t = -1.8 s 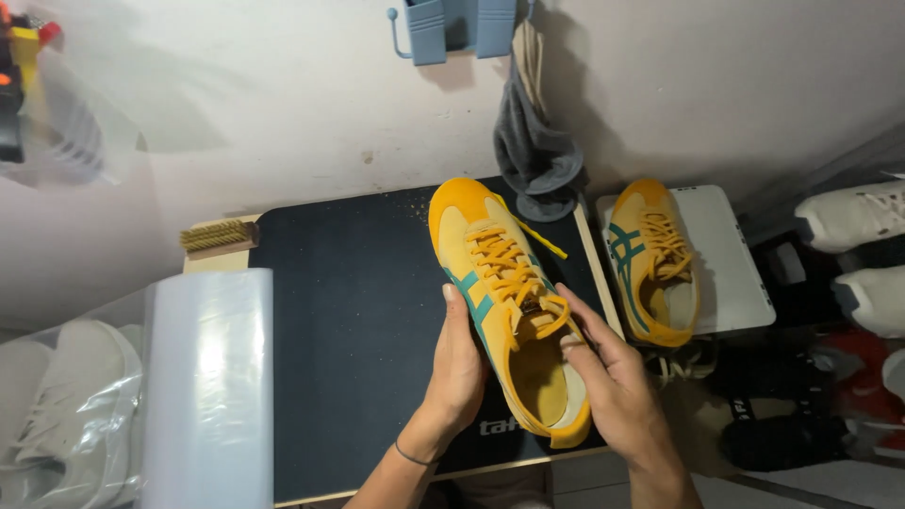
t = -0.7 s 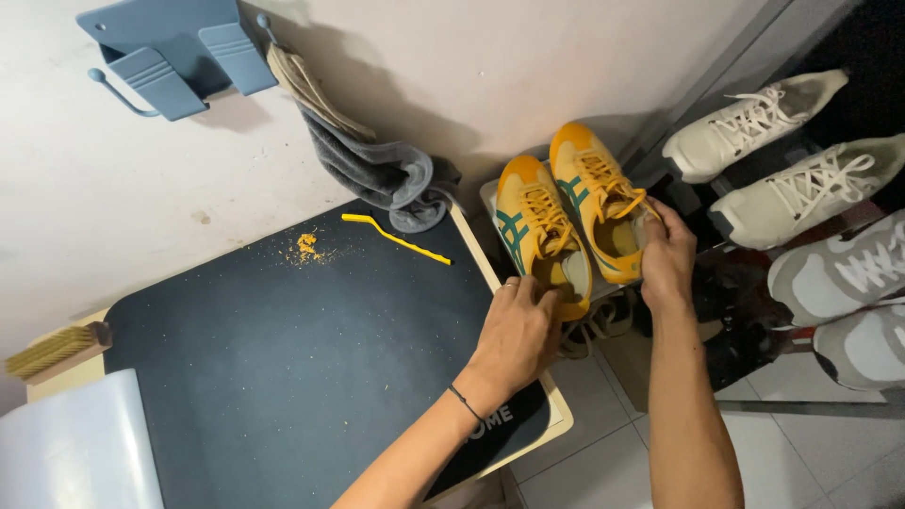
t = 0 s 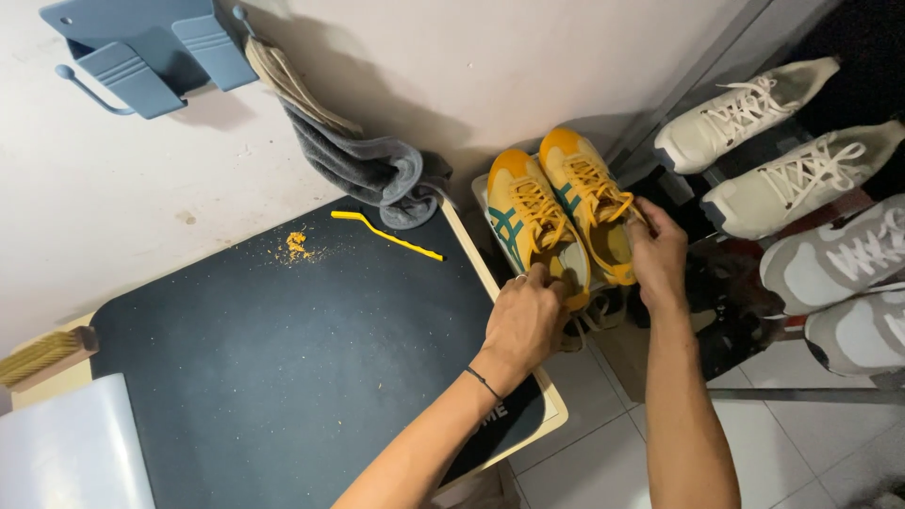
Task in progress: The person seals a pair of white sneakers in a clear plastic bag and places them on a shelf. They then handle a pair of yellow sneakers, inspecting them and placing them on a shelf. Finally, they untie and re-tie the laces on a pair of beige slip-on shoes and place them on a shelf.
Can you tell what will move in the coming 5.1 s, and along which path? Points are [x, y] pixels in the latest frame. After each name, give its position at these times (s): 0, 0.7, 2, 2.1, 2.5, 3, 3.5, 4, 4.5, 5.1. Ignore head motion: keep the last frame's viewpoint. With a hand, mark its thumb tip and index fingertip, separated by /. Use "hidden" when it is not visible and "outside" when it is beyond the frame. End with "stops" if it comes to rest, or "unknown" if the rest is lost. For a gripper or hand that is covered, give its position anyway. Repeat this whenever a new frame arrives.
beige unlaced shoe: hidden hidden [562, 328] [568, 331] [610, 397] [633, 475] [233, 475] outside outside outside
beige unlaced shoe: hidden hidden [616, 326] [619, 326] [670, 374] [739, 459] [307, 449] [133, 508] outside outside
bundle of beige shoelaces: [588, 317] [588, 317] [591, 354] [598, 362] [659, 437] outside outside outside outside outside
left hand: [562, 315]/[555, 296] [542, 341]/[545, 331] [568, 388]/[557, 377] [569, 388]/[557, 377] [600, 426]/[579, 420] [611, 501]/[593, 456] outside/[215, 491] outside/[86, 504] outside/[59, 505] [181, 477]/[147, 380]
right hand: [626, 220]/[631, 199] [595, 329]/[595, 315] [598, 354]/[585, 338] [602, 369]/[595, 352] [671, 450]/[653, 420] outside [414, 502]/[369, 488] outside [285, 449]/[284, 413] [288, 381]/[264, 354]

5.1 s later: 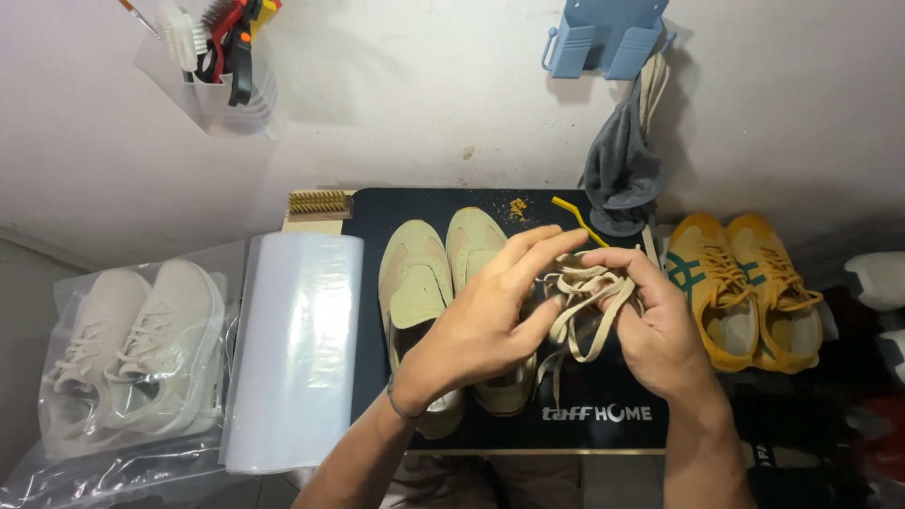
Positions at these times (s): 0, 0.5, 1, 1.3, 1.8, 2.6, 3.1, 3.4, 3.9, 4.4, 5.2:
bundle of beige shoelaces: [587, 300] [553, 269] [571, 252] [603, 232] [571, 258] [579, 229] [579, 198] [609, 225] [646, 230] [687, 230] [556, 240]
left hand: [556, 298]/[583, 225] [531, 228]/[538, 237] [569, 226]/[580, 236] [518, 218]/[512, 243] [525, 187]/[544, 207] [415, 119]/[418, 134] [478, 198]/[461, 221] [580, 212]/[573, 159] [632, 257]/[616, 281] [610, 215]/[577, 278] [563, 140]/[592, 184]
right hand: [602, 280]/[588, 255] [622, 294]/[599, 286] [585, 267]/[579, 259] [658, 206]/[633, 214] [595, 244]/[575, 237] [623, 234]/[593, 250] [647, 166]/[627, 188] [616, 181]/[597, 205] [742, 139]/[715, 153] [861, 179]/[819, 233] [564, 278]/[555, 259]

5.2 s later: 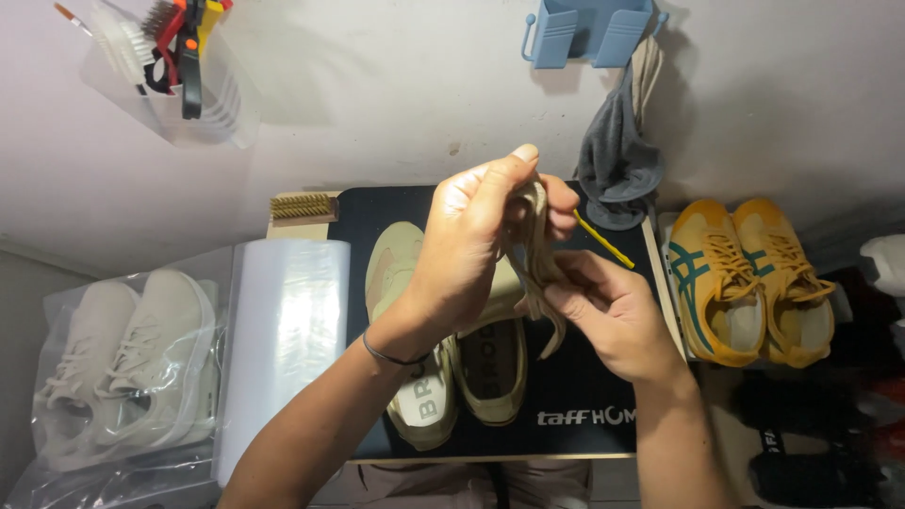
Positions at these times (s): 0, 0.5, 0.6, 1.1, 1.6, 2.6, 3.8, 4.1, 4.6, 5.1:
beige unlaced shoe: [491, 328] [491, 328] [491, 328] [491, 328] [491, 328] [482, 299] [559, 313] stops
bundle of beige shoelaces: [533, 254] [577, 261] [583, 264] [582, 343] [489, 370] [520, 352] [560, 381] [553, 375] [571, 350] [571, 357]
left hand: [531, 153]/[566, 200] [535, 178]/[582, 212] [546, 192]/[588, 226] [561, 341]/[510, 358] [440, 340]/[444, 354] [478, 409]/[486, 388] [525, 313]/[542, 308] [536, 306]/[525, 309] [563, 374]/[542, 383] [628, 381]/[639, 386]
right hand: [548, 291]/[538, 269] [596, 313]/[604, 264] [616, 306]/[610, 277] [591, 341]/[579, 320] [503, 390]/[483, 355] [481, 429]/[497, 384] [587, 384]/[580, 378] [566, 369]/[560, 353] [571, 397]/[568, 395] [699, 354]/[682, 347]

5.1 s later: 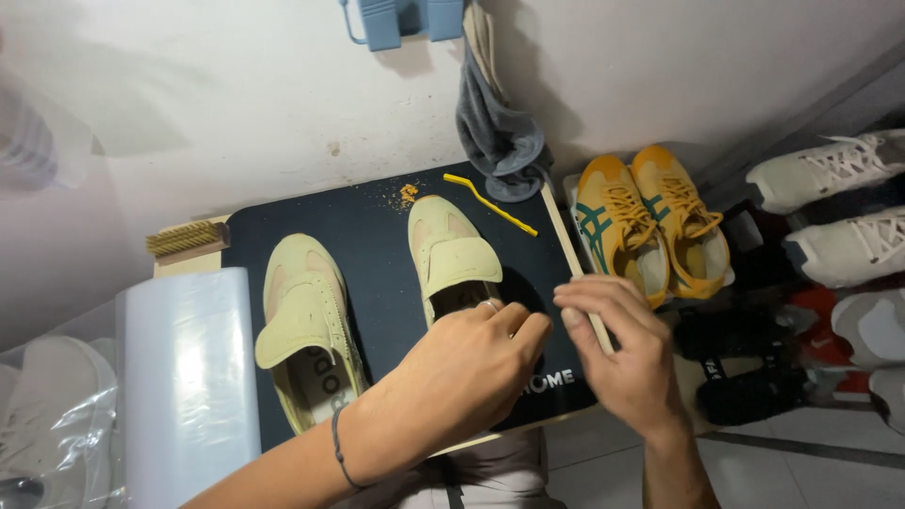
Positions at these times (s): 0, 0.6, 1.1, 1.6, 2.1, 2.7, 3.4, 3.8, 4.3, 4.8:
yellow sneaker with green stripes: [682, 221] [682, 221] [683, 208] [696, 206] [737, 250] [745, 388] [686, 331] [680, 314] [674, 314] [663, 309]
left hand: [511, 349]/[522, 351] [596, 363]/[607, 333] [663, 319]/[654, 291] [687, 291]/[678, 277] [705, 372]/[717, 351] [662, 441]/[690, 393] [637, 408]/[655, 362] [637, 409]/[654, 360] [637, 387]/[652, 342] [642, 360]/[650, 311]
right hand: [568, 308]/[555, 303] [700, 278]/[702, 263] [674, 272]/[681, 269] [682, 261]/[683, 279] [727, 317]/[734, 340] [737, 458]/[741, 479] [667, 355]/[671, 371] [675, 341]/[669, 354] [666, 334]/[656, 345] [647, 316]/[649, 321]

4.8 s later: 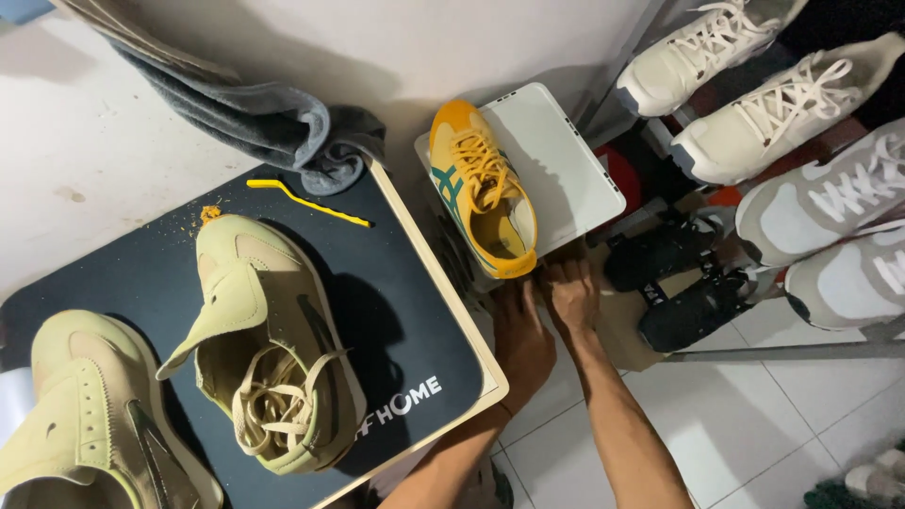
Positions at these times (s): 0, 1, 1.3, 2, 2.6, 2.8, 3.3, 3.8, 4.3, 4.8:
yellow sneaker with green stripes: [481, 189] [478, 187] [480, 187] [576, 321] [555, 335] [546, 322] [527, 304] [521, 296] stops
left hand: [535, 324]/[526, 270] [544, 319]/[479, 279] [542, 301]/[485, 264] [576, 382]/[547, 367] [548, 368]/[531, 371] [543, 354]/[524, 339] [533, 321]/[503, 309] [530, 309]/[511, 307] [510, 305]/[487, 295] [505, 302]/[490, 295]
right hand: [549, 267]/[553, 271] [507, 229]/[526, 198] [515, 210]/[521, 193] [630, 345]/[616, 321] [597, 349]/[593, 330] [584, 335]/[579, 315] [550, 297]/[543, 281] [543, 281]/[538, 271] [533, 280]/[544, 280] [577, 250]/[582, 247]

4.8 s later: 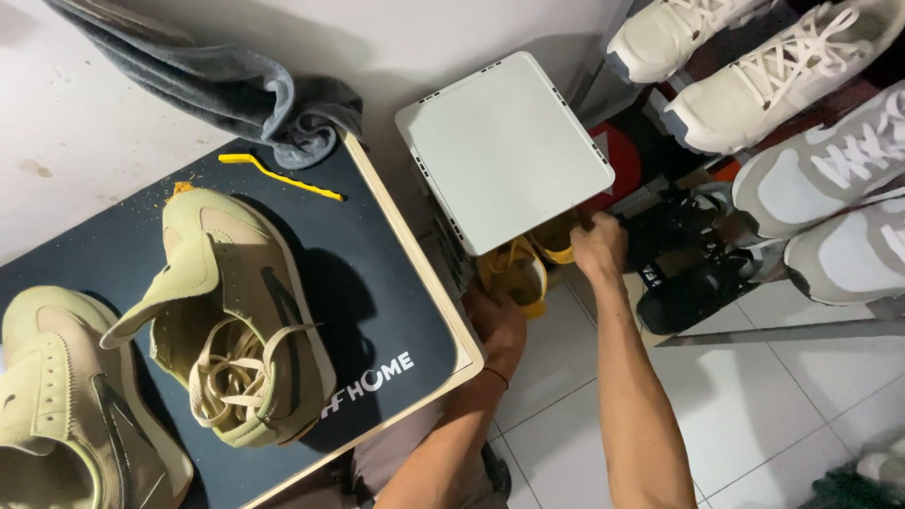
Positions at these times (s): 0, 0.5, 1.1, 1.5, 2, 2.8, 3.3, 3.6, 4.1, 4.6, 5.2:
yellow sneaker with green stripes: [557, 238] [568, 242] [559, 243] [513, 275] stops
yellow sneaker with green stripes: [513, 274] [514, 269] [509, 270] [486, 283] [486, 283] hidden hidden hidden hidden hidden hidden
beige unlaced shoe: [71, 403] [71, 403] [71, 403] [71, 403] [71, 403] [60, 433] [87, 422] [89, 405] [99, 399] stops
beige unlaced shoe: [235, 314] [235, 314] [235, 314] [235, 314] [235, 314] [256, 305] [233, 317] [233, 317] [233, 317] [236, 286] [476, 136]
left hand: [497, 286]/[483, 279] [490, 282]/[477, 270] [511, 287]/[511, 288] [557, 324]/[507, 267] outside/[115, 474] outside outside outside outside [151, 433]/[131, 358] [334, 351]/[319, 297]
right hand: [573, 233]/[580, 229] [594, 235]/[593, 229] [580, 232]/[593, 222] [540, 235]/[545, 269] [257, 321]/[255, 292] [291, 295]/[321, 312] [260, 325]/[290, 248] [148, 377]/[156, 370] [203, 403]/[199, 371] [237, 379]/[246, 410] [476, 191]/[477, 205]

